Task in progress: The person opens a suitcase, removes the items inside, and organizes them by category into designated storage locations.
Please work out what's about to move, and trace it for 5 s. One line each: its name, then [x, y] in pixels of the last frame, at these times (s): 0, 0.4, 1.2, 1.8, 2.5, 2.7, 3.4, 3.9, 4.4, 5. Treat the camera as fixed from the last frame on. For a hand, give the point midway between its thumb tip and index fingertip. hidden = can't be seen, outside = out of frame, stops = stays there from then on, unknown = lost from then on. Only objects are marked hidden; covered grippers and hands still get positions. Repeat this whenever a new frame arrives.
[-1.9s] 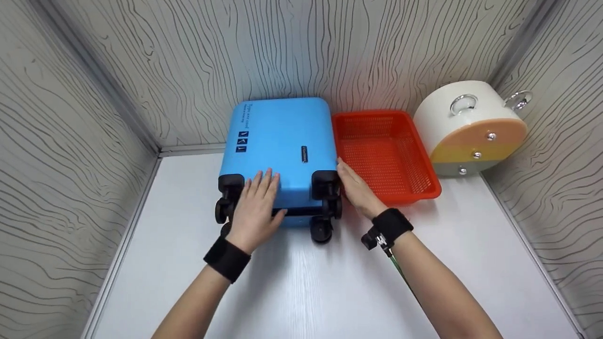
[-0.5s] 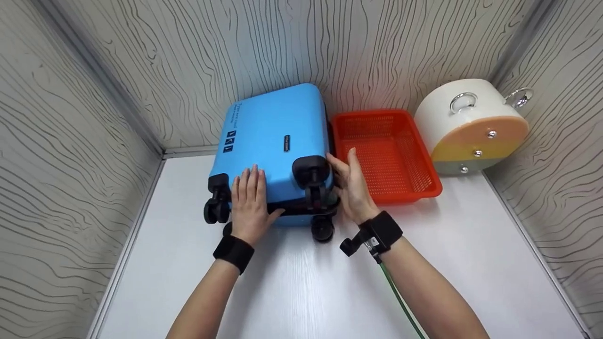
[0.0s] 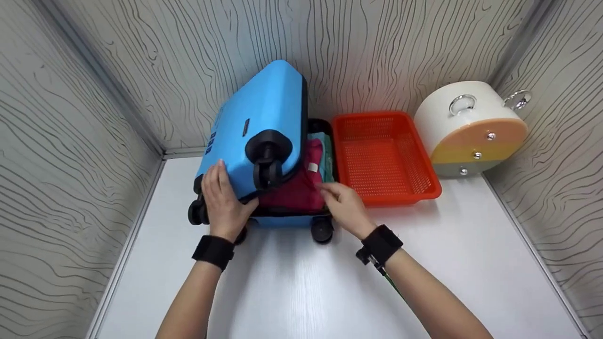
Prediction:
blue hard-shell suitcase: [262, 155] [251, 156] [222, 163] [222, 172] stops
left hand: [251, 188] [219, 181] [163, 195] [162, 214] [162, 221] [154, 225] [253, 195] [295, 221] stops

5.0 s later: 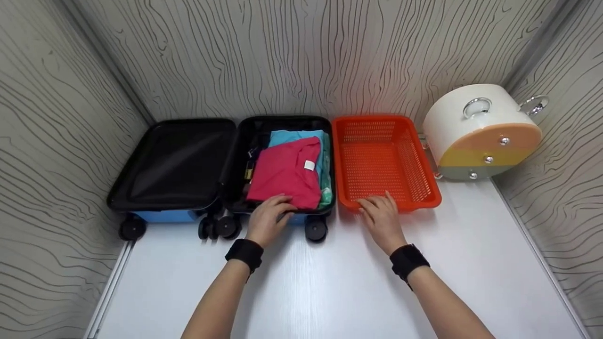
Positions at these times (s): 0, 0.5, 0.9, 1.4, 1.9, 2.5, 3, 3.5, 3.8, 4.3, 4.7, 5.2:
folded pink shirt: [285, 173] [285, 173] [285, 173] [289, 172] [288, 172] [288, 170] [289, 168] [285, 171] [286, 169] [303, 157] [341, 150] [374, 155]
left hand: [302, 219] [303, 218] [302, 214] [268, 187] [268, 190] [277, 187] [271, 174] [269, 182] [271, 180] [288, 163] [328, 156] [359, 167]
right hand: [365, 213] [361, 209] [362, 210] [345, 191] [324, 183] [317, 187] [314, 182] [317, 184] [311, 181] [331, 169] [368, 162] [401, 166]

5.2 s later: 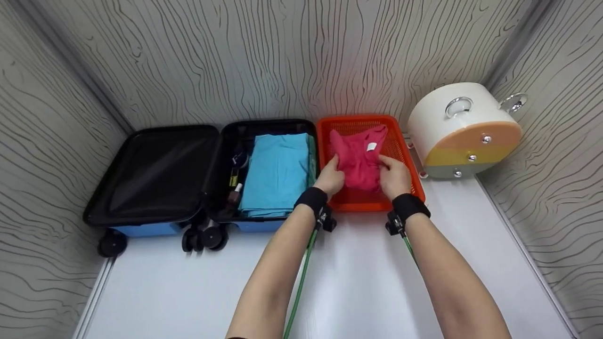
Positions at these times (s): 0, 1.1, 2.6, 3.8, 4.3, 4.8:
folded pink shirt: [359, 158] [360, 174] stops
left hand: [344, 170] [352, 178] [253, 195] [260, 197] [263, 184] [267, 182]
right hand: [387, 168] [391, 176] [311, 187] [307, 182] [314, 184] [317, 182]

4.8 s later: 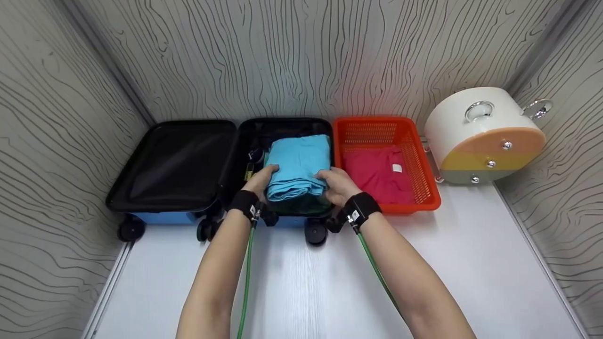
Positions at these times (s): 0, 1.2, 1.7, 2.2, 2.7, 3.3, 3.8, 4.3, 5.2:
folded light blue shirt: [299, 167] [322, 155] [361, 152] [372, 164] stops
folded green tie-dye shirt: [300, 204] [300, 204] [300, 204] [300, 204] [300, 204] [300, 204] [300, 204] [295, 176] [296, 173]
left hand: [281, 177] [302, 163] [338, 161] [357, 165] [364, 169] [320, 163] [292, 173] [269, 199] [267, 195]
right hand: [331, 180] [357, 173] [394, 173] [403, 180] [397, 182] [363, 169] [334, 183] [331, 209] [326, 184]

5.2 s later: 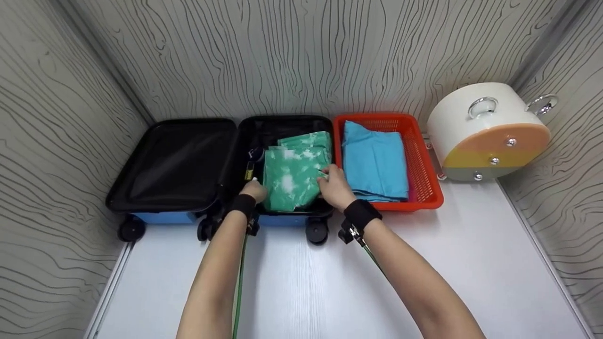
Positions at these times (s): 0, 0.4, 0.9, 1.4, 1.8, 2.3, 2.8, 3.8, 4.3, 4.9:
folded green tie-dye shirt: [297, 171] [297, 168] [295, 171] [296, 172] [296, 169] [304, 152] [359, 139] [383, 160] [383, 159] [380, 155]
left hand: [268, 194] [269, 188] [273, 189] [278, 190] [286, 189] [293, 165] [339, 155] [358, 172] [359, 196] [373, 205]
right hand: [326, 183] [333, 173] [324, 180] [326, 186] [318, 186] [328, 169] [385, 162] [426, 182] [423, 194] [421, 201]

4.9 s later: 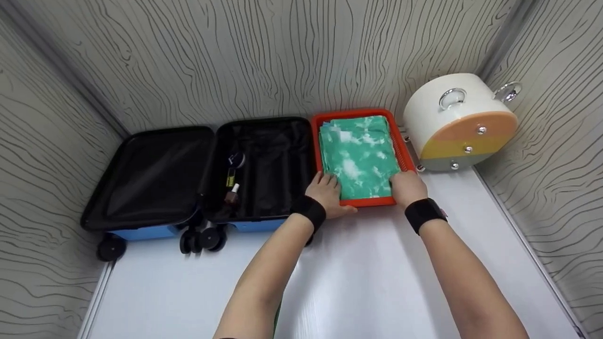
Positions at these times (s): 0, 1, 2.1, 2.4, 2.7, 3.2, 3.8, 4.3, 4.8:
round white cosmetics organizer with colored drawers: [461, 122] [461, 122] [459, 122] [458, 122] [456, 122] [450, 127] [455, 135] [460, 142] [466, 153]
left hand: [355, 202] [352, 193] [266, 190] [255, 217] [255, 224] stops
right hand: [402, 194] [399, 177] [464, 124] [466, 127] [462, 126] [463, 131] [463, 138] [468, 147] [478, 147]

